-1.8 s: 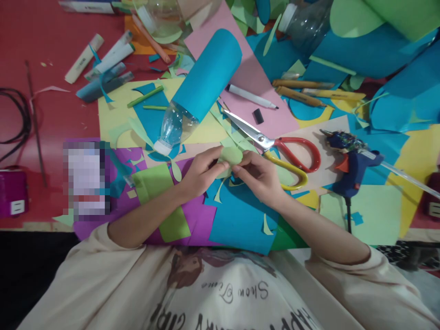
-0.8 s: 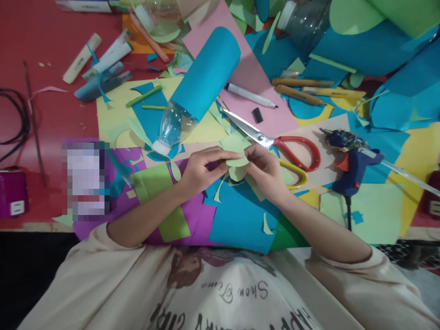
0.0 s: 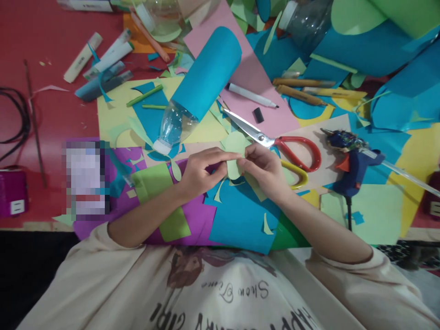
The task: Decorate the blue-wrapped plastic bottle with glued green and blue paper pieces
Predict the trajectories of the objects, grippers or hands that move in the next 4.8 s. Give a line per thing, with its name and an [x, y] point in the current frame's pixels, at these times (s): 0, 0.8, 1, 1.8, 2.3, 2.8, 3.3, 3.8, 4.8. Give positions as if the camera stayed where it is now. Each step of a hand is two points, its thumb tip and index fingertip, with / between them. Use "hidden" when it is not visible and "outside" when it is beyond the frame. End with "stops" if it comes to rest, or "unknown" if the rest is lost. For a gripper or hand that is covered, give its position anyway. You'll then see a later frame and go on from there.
small light green folded paper cutout: [234, 154] [234, 151] [235, 151] [235, 155] [237, 158] [234, 153] [235, 157] [234, 162] [233, 169]
left hand: [226, 161]/[242, 161] [239, 164]/[228, 141] [239, 164]/[228, 142] [234, 161]/[227, 145] [235, 161]/[235, 163] [238, 163]/[231, 159] [237, 164]/[230, 165] [237, 164]/[235, 166] [227, 164]/[237, 164]

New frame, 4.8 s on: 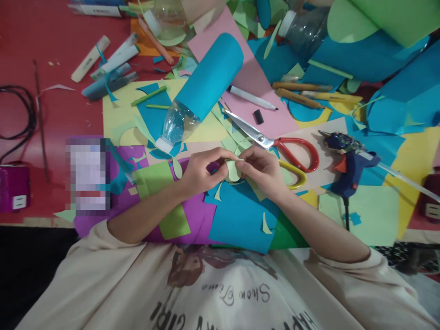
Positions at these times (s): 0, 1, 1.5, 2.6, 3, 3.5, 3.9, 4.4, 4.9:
small light green folded paper cutout: [233, 168] [234, 161] [233, 159] [235, 161] [236, 157] [244, 154] [247, 151] [250, 156] [247, 152]
plastic bottle wrapped in blue paper: [201, 90] [201, 90] [201, 90] [201, 90] [201, 90] [201, 90] [202, 90] [210, 101] [209, 104]
left hand: [228, 163]/[238, 163] [235, 162]/[238, 161] [235, 163]/[236, 160] [236, 163]/[234, 166] [231, 158]/[230, 162] [236, 161]/[238, 152] [178, 138]/[168, 122] [207, 165]/[183, 111] [206, 156]/[193, 121]
right hand: [235, 161]/[241, 165] [238, 161]/[238, 162] [239, 161]/[238, 163] [237, 162]/[236, 166] [244, 156]/[244, 160] [243, 155]/[247, 157] [245, 154]/[250, 153] [247, 154]/[248, 160] [249, 156]/[245, 140]

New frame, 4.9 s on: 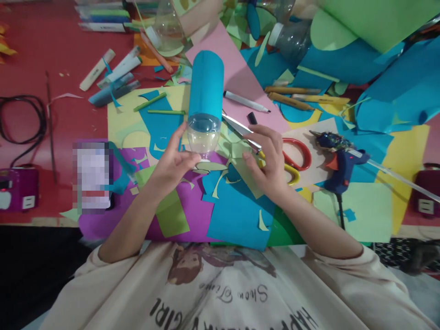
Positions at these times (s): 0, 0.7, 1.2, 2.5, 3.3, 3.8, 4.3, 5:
plastic bottle wrapped in blue paper: [205, 108] [204, 119] [214, 141] [218, 161] [221, 166] stops
dark blue hot glue gun: [342, 162] [342, 162] [342, 162] hidden [290, 128] [280, 127] [292, 130] [285, 131]
left hand: [203, 155]/[191, 124] [194, 152]/[193, 158] [212, 164]/[220, 139] [220, 192]/[231, 167] [222, 198]/[233, 174] stops
right hand: [243, 155]/[239, 140] [224, 181]/[223, 179] [232, 206]/[233, 211] unknown

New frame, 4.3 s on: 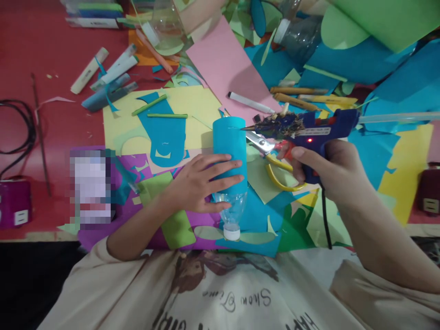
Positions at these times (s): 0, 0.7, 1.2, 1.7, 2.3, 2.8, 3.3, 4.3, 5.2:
small light green folded paper cutout: [252, 156] [252, 156] [252, 156] [252, 156] [252, 155] [274, 155] [262, 120] [244, 123] [239, 124]
dark blue hot glue gun: [311, 138] [306, 139] [313, 143] [363, 163] stops
right hand: [286, 149]/[293, 164] [280, 151]/[295, 172] [296, 157]/[303, 161] [357, 162]/[371, 176] [251, 160]/[243, 154] [276, 153]/[279, 154] [261, 114]/[256, 113] [236, 115]/[244, 118] [236, 107]/[246, 105]

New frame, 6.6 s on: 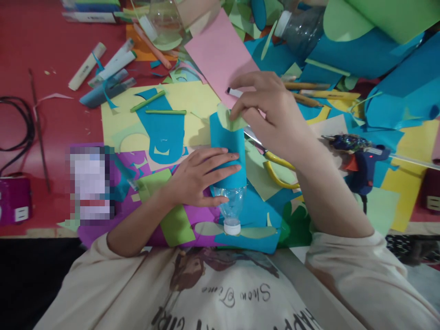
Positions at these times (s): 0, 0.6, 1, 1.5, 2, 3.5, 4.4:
small light green folded paper cutout: [231, 118] [221, 122] [240, 119] [237, 118] [235, 117] [230, 119] [231, 118]
left hand: [230, 203]/[240, 169] [227, 189]/[240, 157] [233, 162]/[238, 132] [227, 167]/[233, 130] [227, 169]/[237, 133] [226, 175]/[226, 129] [227, 170]/[229, 129]
right hand: [246, 109]/[234, 129] [238, 117]/[233, 135] [245, 102]/[244, 101] [243, 108]/[247, 103] [236, 107]/[241, 97] [234, 146]/[224, 128] [236, 147]/[223, 130]

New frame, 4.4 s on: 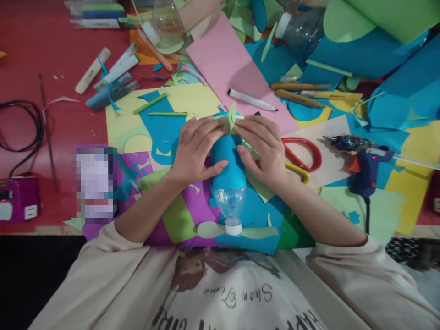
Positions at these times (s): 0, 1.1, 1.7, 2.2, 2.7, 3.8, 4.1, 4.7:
white marker with black tip: [252, 101] [252, 101] [252, 101] [252, 101] [252, 101] [252, 101] [253, 102] [204, 119]
small black marker cap: [258, 114] [258, 114] [258, 114] [258, 114] [258, 114] [257, 117] [278, 99] [276, 147]
left hand: [227, 170]/[229, 130] [230, 174]/[225, 130] [230, 169]/[228, 128] [227, 173]/[219, 129] [227, 173]/[226, 137] [213, 148]/[216, 133] [236, 84]/[239, 85] [187, 119]/[186, 107]
right hand: [236, 148]/[224, 132] [233, 154]/[223, 133] [234, 153]/[223, 129] [232, 159]/[221, 119] [230, 152]/[219, 128] [251, 117]/[258, 121] [273, 106]/[271, 98] [274, 152]/[273, 148]

